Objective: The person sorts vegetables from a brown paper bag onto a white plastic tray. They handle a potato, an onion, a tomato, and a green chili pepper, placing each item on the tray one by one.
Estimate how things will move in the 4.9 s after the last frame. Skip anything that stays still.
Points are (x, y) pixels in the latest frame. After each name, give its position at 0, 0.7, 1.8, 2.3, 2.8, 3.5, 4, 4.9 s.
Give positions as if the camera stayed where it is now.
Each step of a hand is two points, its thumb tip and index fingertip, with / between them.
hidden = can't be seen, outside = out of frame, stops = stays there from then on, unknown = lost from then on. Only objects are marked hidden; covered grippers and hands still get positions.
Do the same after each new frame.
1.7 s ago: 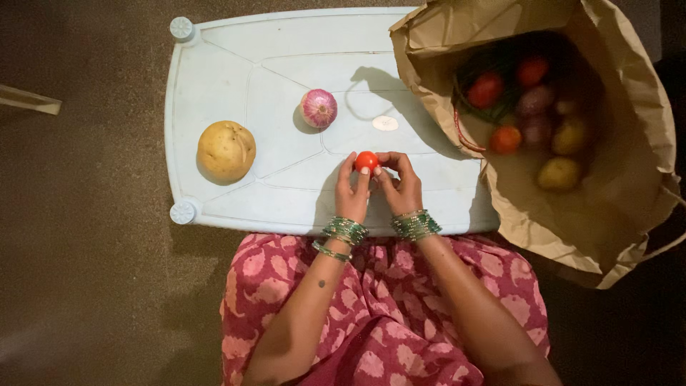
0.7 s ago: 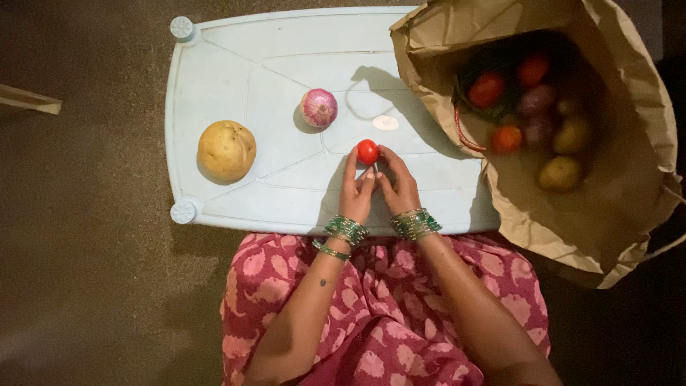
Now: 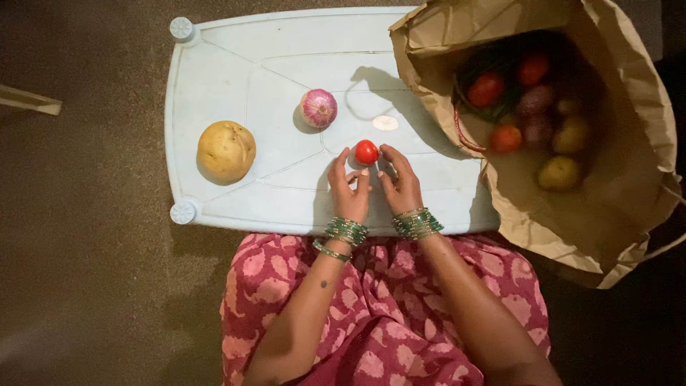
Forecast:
bunch of green and red chili peppers: (463, 131) (463, 131) (472, 112) (479, 118) (468, 117) (446, 162) (382, 196) (390, 163)
left hand: (365, 173)/(347, 149) (396, 174)/(398, 157) (484, 122)/(468, 115) (472, 131)/(467, 116) (444, 126)/(450, 118) (366, 174)/(382, 175) (355, 153)/(368, 146) (406, 192)/(379, 166)
right hand: (382, 175)/(385, 146) (455, 140)/(453, 124) (474, 130)/(482, 124) (483, 134)/(496, 121) (460, 129)/(452, 123) (417, 145)/(416, 134) (379, 189)/(366, 164) (384, 164)/(383, 166)

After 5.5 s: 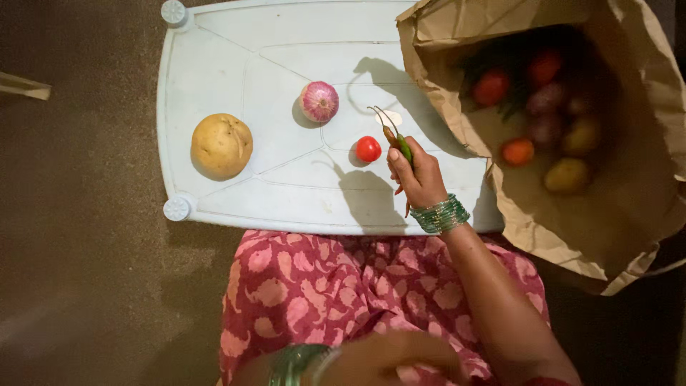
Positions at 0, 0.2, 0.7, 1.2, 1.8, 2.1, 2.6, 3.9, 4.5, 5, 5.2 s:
bunch of green and red chili peppers: (403, 154) (403, 152) (396, 158) (391, 179) (402, 171) (396, 166) (398, 172) (382, 149) (366, 140) (409, 155) (420, 155)
left hand: (514, 350)/(537, 319) (489, 308)/(511, 280) (373, 142)/(366, 116) (379, 145)/(395, 143) (392, 144)/(406, 139) (375, 133)/(395, 133) (379, 134)/(396, 136) (369, 131)/(387, 127) (361, 126)/(377, 134) (406, 156)/(411, 144) (419, 166)/(416, 177)
right hand: (392, 151)/(393, 160) (392, 150)/(395, 160) (386, 155)/(386, 160) (386, 161)/(370, 153) (403, 142)/(389, 157) (395, 154)/(383, 177) (396, 152)/(383, 173) (379, 166)/(384, 183) (387, 193)/(386, 187) (413, 137)/(390, 145) (429, 127)/(409, 140)

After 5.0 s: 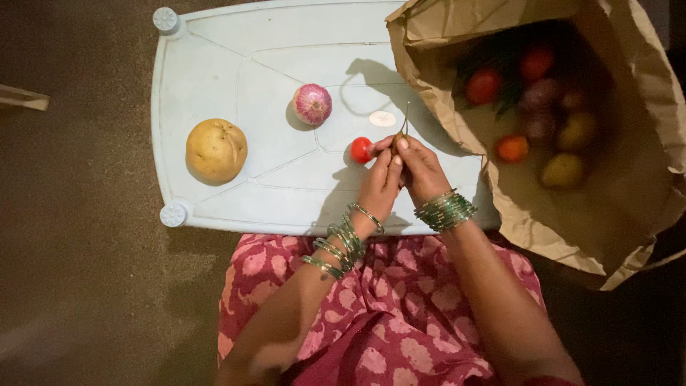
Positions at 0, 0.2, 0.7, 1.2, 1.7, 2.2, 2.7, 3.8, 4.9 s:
bunch of green and red chili peppers: (401, 157) (413, 157) (424, 149) (423, 155) (399, 167) (397, 171) (402, 168) (381, 151) (384, 159)
left hand: (399, 158)/(403, 146) (412, 168)/(410, 179) (417, 174)/(412, 183) (386, 149)/(398, 143) (382, 143)/(398, 137) (381, 142)/(395, 137) (385, 144)/(392, 138) (363, 135)/(371, 125) (366, 134)/(371, 122)
right hand: (404, 139)/(382, 147) (420, 129)/(400, 142) (431, 125)/(416, 134) (431, 123)/(412, 155) (397, 143)/(382, 153) (391, 148)/(378, 155) (393, 146)/(387, 151) (390, 145)/(378, 163) (382, 160)/(380, 154)

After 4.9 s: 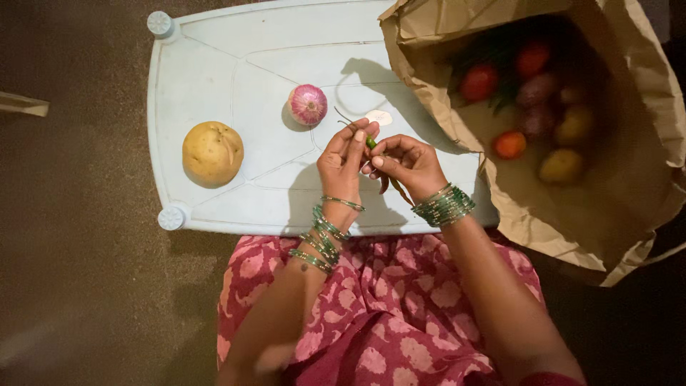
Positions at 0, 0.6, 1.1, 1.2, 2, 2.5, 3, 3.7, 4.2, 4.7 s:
bunch of green and red chili peppers: (379, 159) (377, 157) (375, 153) (367, 146) (365, 143) (363, 138) (359, 130) (340, 123) (407, 166) (419, 156)
left hand: (361, 133)/(366, 121) (355, 132)/(363, 119) (352, 127)/(359, 115) (345, 123)/(352, 111) (351, 126)/(354, 113) (354, 126)/(356, 111) (358, 126)/(361, 110) (336, 116)/(339, 99) (406, 162)/(410, 152) (417, 171)/(423, 170)
right hand: (377, 159)/(375, 153) (381, 163)/(371, 158) (379, 159)/(376, 151) (380, 161)/(377, 155) (378, 164)/(377, 155) (380, 164)/(379, 155) (378, 166)/(379, 157) (383, 181)/(381, 176) (403, 143)/(389, 146) (418, 124)/(406, 131)

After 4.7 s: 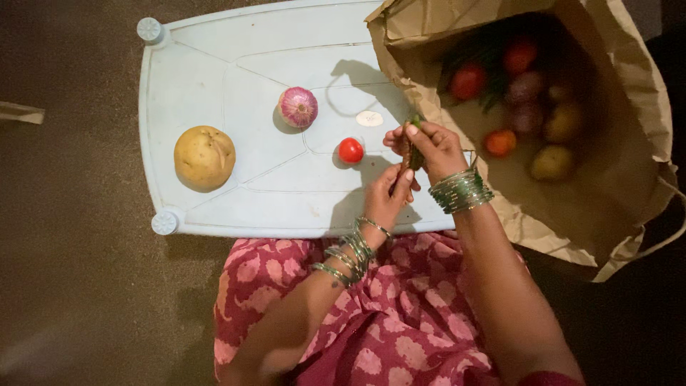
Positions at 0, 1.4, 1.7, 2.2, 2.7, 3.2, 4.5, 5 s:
bunch of green and red chili peppers: (412, 157) (392, 147) (390, 148) (389, 146) (387, 141) (395, 154) stops
small red onion: (526, 119) (526, 119) (526, 119) (526, 119) (526, 119) hidden (543, 116) (544, 106)
left hand: (410, 172)/(416, 171) (391, 170)/(380, 143) (391, 172)/(381, 142) (392, 176)/(385, 143) (400, 178)/(397, 137) (431, 178)/(430, 143) (531, 123)/(520, 128) (523, 112)/(523, 90)
right hand: (410, 125)/(398, 132) (395, 148)/(396, 124) (398, 148)/(396, 128) (397, 152)/(391, 134) (404, 149)/(400, 130) (456, 136)/(454, 121) (529, 144)/(539, 127) (531, 131)/(553, 98)

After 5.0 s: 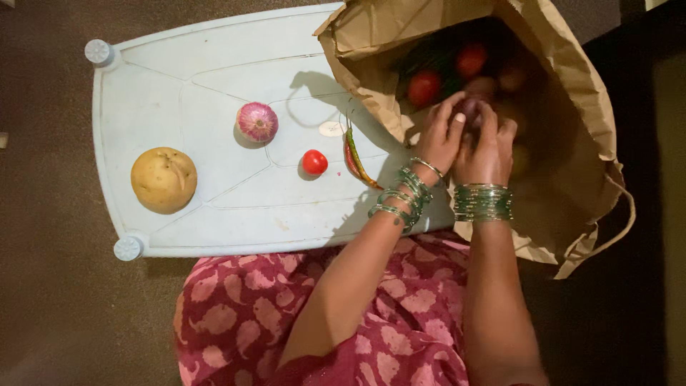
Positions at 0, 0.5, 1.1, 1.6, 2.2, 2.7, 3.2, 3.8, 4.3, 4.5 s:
small red tomato: (314, 163) (314, 163) (314, 163) (314, 163) (302, 166) (287, 114) (280, 109) stops
small red onion: (472, 110) (392, 106) (262, 191) (248, 185) (257, 184) (255, 181) (258, 181) (274, 184) (275, 185) (262, 183)
left hand: (460, 116)/(459, 94) (382, 117)/(377, 92) (268, 197)/(251, 172) (264, 188)/(245, 167) (266, 186)/(251, 166) (264, 181)/(250, 163) (266, 182)/(251, 163) (283, 187)/(268, 165) (289, 193)/(271, 168) (277, 187)/(257, 163)
right hand: (467, 134)/(483, 101) (405, 126)/(409, 104) (283, 207)/(270, 186) (266, 213)/(256, 174) (292, 176)/(278, 152) (278, 133)/(266, 101) (294, 160)/(282, 119) (296, 206)/(294, 169) (277, 202)/(287, 161) (275, 215)/(276, 174)

